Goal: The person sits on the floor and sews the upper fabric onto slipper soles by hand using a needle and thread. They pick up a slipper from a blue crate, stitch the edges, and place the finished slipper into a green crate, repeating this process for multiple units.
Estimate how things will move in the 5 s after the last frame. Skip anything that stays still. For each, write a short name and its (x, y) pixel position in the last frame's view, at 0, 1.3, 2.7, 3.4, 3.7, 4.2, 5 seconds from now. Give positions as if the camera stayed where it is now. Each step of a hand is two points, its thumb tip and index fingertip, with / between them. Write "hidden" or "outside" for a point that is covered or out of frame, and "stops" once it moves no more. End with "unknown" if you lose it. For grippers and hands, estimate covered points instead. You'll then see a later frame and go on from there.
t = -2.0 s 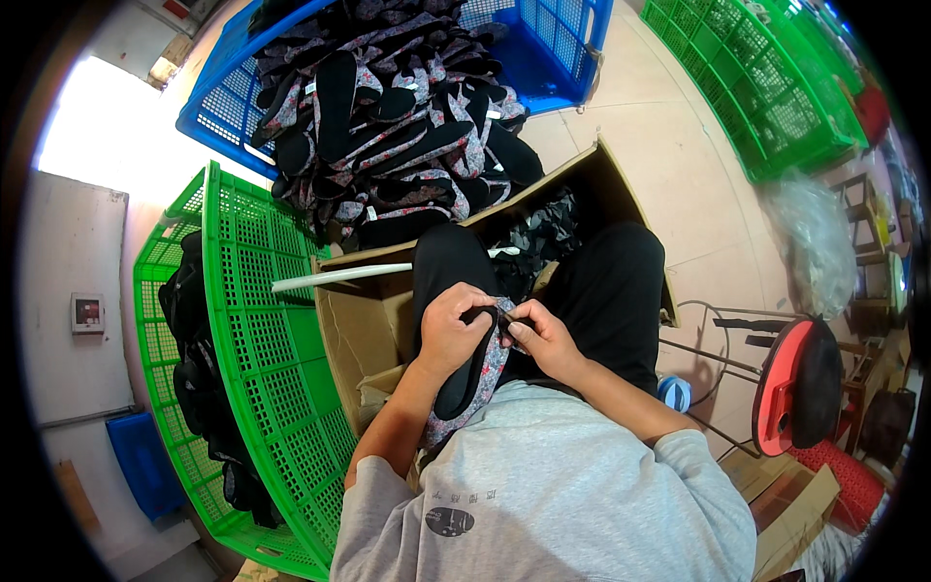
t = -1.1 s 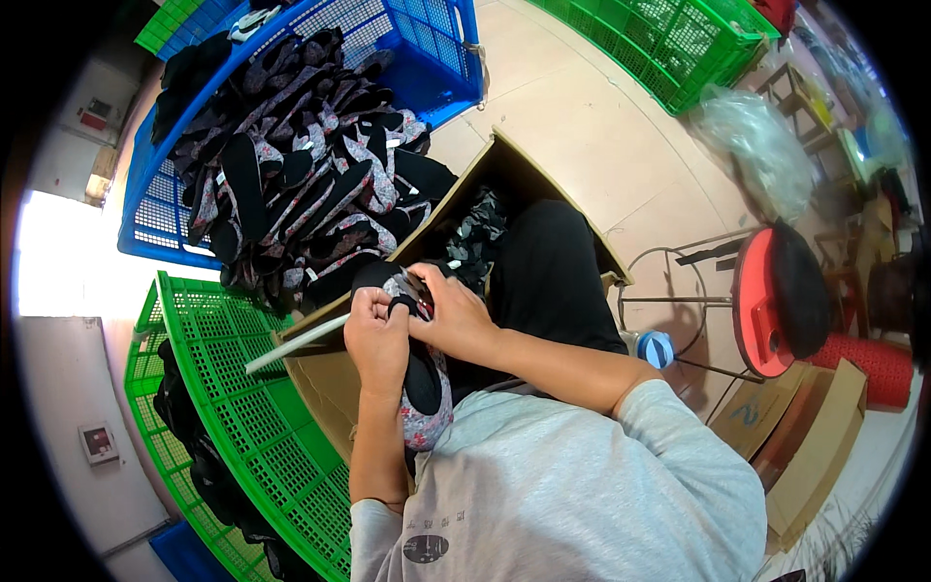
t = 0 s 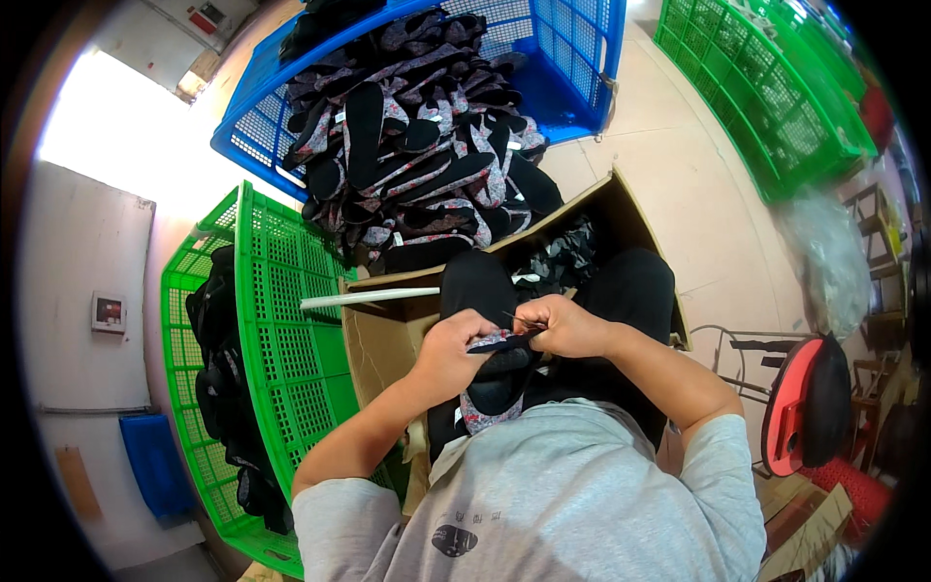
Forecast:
black slipper with floral lining: (496, 378) (472, 372) (491, 347) (500, 363) (497, 373) (516, 374) (515, 366)
small dark thread snips: (521, 320) (521, 345) (558, 326) (557, 342) (554, 351) stops
left hand: (489, 349)/(493, 335) (437, 370)/(456, 336) (482, 345)/(480, 322) (498, 318)/(497, 316) (496, 343)/(497, 338) (515, 363)/(514, 359) (514, 368)/(512, 355)
right hand: (530, 347)/(523, 342) (511, 373)/(497, 348) (536, 347)/(528, 331) (531, 368)/(526, 345) (531, 378)/(524, 354) stops

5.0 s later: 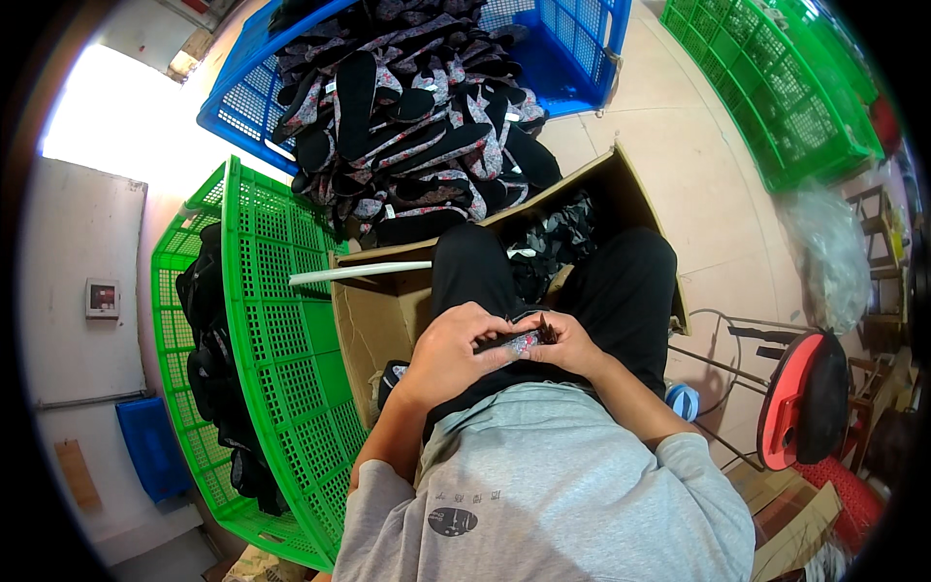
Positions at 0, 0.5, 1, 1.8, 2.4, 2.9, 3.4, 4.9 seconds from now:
black slipper with floral lining: (509, 346) (503, 357) (504, 360) (499, 368) (493, 372) (491, 370) (495, 367) (501, 366)
small dark thread snips: (544, 330) (548, 329) (540, 321) (531, 336) (536, 335) (528, 332) (524, 325) (537, 335)
left hand: (508, 349)/(506, 335) (503, 342)/(502, 340) (505, 338)/(500, 339) (506, 334)/(502, 336) (502, 322)/(498, 327) (495, 310)/(492, 315) (507, 323)/(504, 321) (515, 341)/(511, 338)
right hand: (522, 356)/(513, 330) (528, 356)/(513, 330) (550, 326)/(536, 310) (536, 352)/(524, 340) (536, 362)/(523, 339) (520, 356)/(521, 344) (517, 333)/(528, 326) (541, 354)/(532, 338)

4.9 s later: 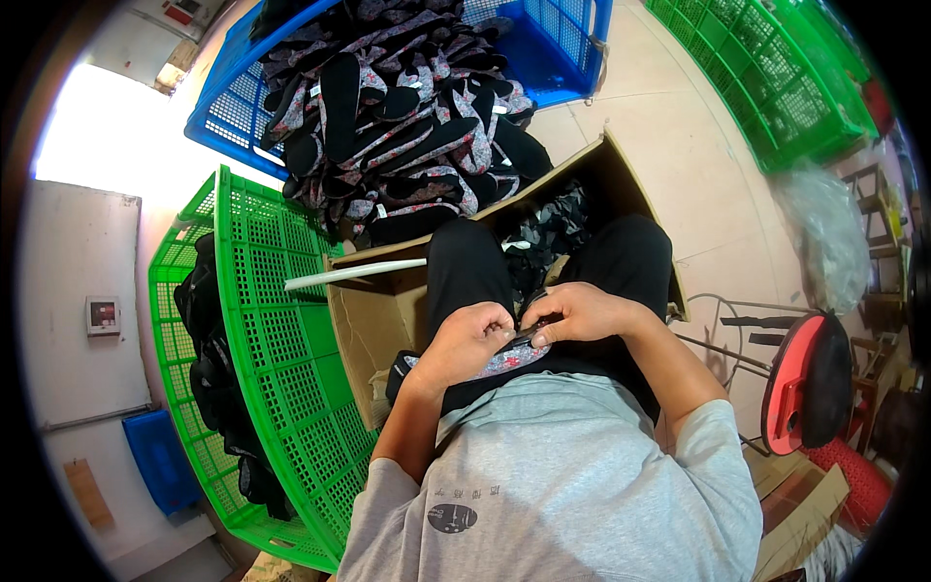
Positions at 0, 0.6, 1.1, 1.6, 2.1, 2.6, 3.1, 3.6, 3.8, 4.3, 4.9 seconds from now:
black slipper with floral lining: (498, 361) (498, 360) (499, 360) (489, 363) (506, 325) (494, 320) (490, 332) (491, 329) (479, 326) (478, 325) (476, 288)
small dark thread snips: (532, 329) (533, 328) (533, 327) (544, 325) (573, 286) (559, 270) (547, 278) (539, 277) (579, 253) (536, 283) (572, 250)
right hand: (537, 347)/(527, 331) (537, 346)/(527, 335) (537, 346)/(527, 335) (546, 363)/(529, 329) (553, 302)/(546, 290) (536, 281)/(532, 284) (520, 293)/(510, 279) (511, 282)/(510, 282) (550, 258)/(549, 262) (522, 283)/(524, 288) (560, 255)/(536, 249)

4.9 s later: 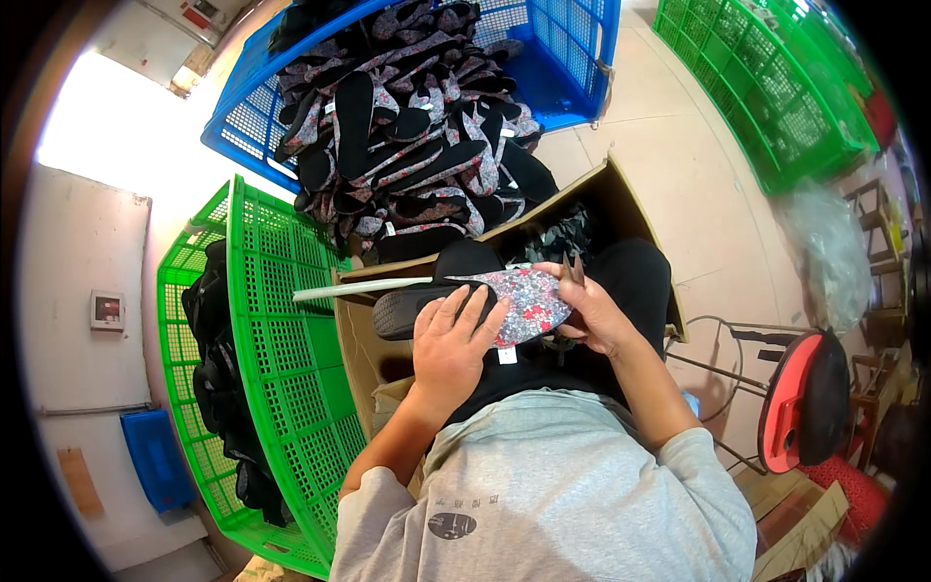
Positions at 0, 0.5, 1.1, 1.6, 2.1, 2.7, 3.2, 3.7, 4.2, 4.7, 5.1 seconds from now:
black slipper with floral lining: (480, 306) (571, 262) (521, 301) (498, 314) (482, 301) (484, 302) (479, 301) (461, 303) (471, 286) (468, 281) (459, 273)
small dark thread snips: (573, 272) (648, 283) (551, 331) (515, 321) (507, 288) (498, 252) (500, 284) (499, 294) (532, 269) (509, 292) (489, 299)
left hand: (477, 332)/(504, 302) (549, 284)/(548, 265) (497, 304)/(508, 308) (471, 308)/(462, 320) (460, 314)/(456, 315) (497, 334)/(479, 333) (489, 339)/(475, 340) (431, 319)/(430, 309) (476, 337)/(469, 308) (463, 319)/(457, 296) (437, 286)/(432, 282)
right hand: (561, 277)/(538, 271) (614, 293)/(619, 263) (532, 348)/(530, 313) (494, 335)/(495, 310) (473, 306)/(482, 288) (474, 281)/(478, 275) (476, 291)/(484, 281) (474, 304)/(478, 295) (505, 290)/(509, 261) (521, 303)/(508, 291) (501, 311)/(493, 301)

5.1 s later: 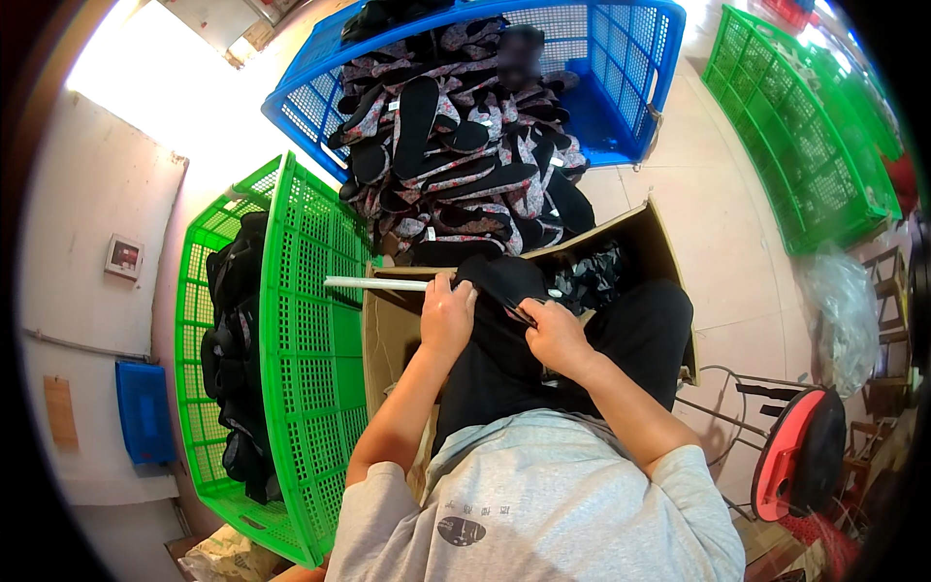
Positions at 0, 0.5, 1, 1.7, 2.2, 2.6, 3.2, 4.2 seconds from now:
black slipper with floral lining: (498, 285) (489, 283) (499, 294) (470, 343) (468, 342) (465, 346) (469, 345) (489, 330)
small dark thread snips: (522, 314) (508, 309) (520, 317) (563, 311) (572, 322) (559, 337) (571, 333) hidden
left hand: (473, 294)/(469, 290) (464, 284)/(459, 280) (460, 298)/(459, 297) (550, 365)/(545, 346) (536, 339)/(535, 322) (535, 337)/(538, 327) (534, 351)/(536, 345) (561, 409)/(554, 401)
right hand: (532, 327)/(526, 317) (520, 324)/(515, 313) (525, 329)/(521, 318) (548, 315)/(542, 319) (579, 324)/(575, 311) (556, 353)/(557, 324) (563, 342)/(563, 325) (561, 348)/(535, 361)

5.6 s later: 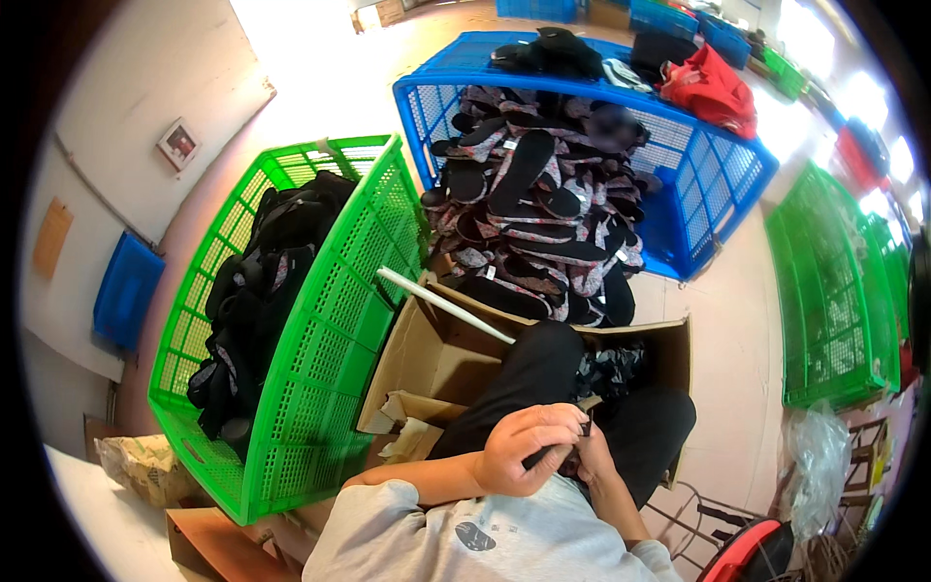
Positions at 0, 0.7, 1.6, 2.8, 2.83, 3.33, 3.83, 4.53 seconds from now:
black slipper with floral lining: (553, 454) (542, 434) hidden hidden hidden hidden hidden hidden
small dark thread snips: (588, 423) (607, 420) (591, 418) (593, 328) (593, 330) (585, 341) (587, 334) (584, 325)
floral slipper with black sole: hidden hidden hidden hidden hidden (514, 115) (511, 122) (536, 157)
left hand: (566, 441)/(571, 438) (522, 448)/(519, 422) (304, 373)/(291, 369) (529, 189)/(527, 149) (531, 181)/(529, 142) (511, 136)/(524, 115) (509, 141)/(522, 124) (525, 200)/(540, 188)
right hand: (562, 437)/(564, 413) (587, 436)/(584, 414) (594, 404)/(590, 395) (582, 330)/(571, 321) (582, 332)/(572, 324) (576, 340)/(567, 331) (577, 332)/(569, 324) (578, 326)/(568, 318)

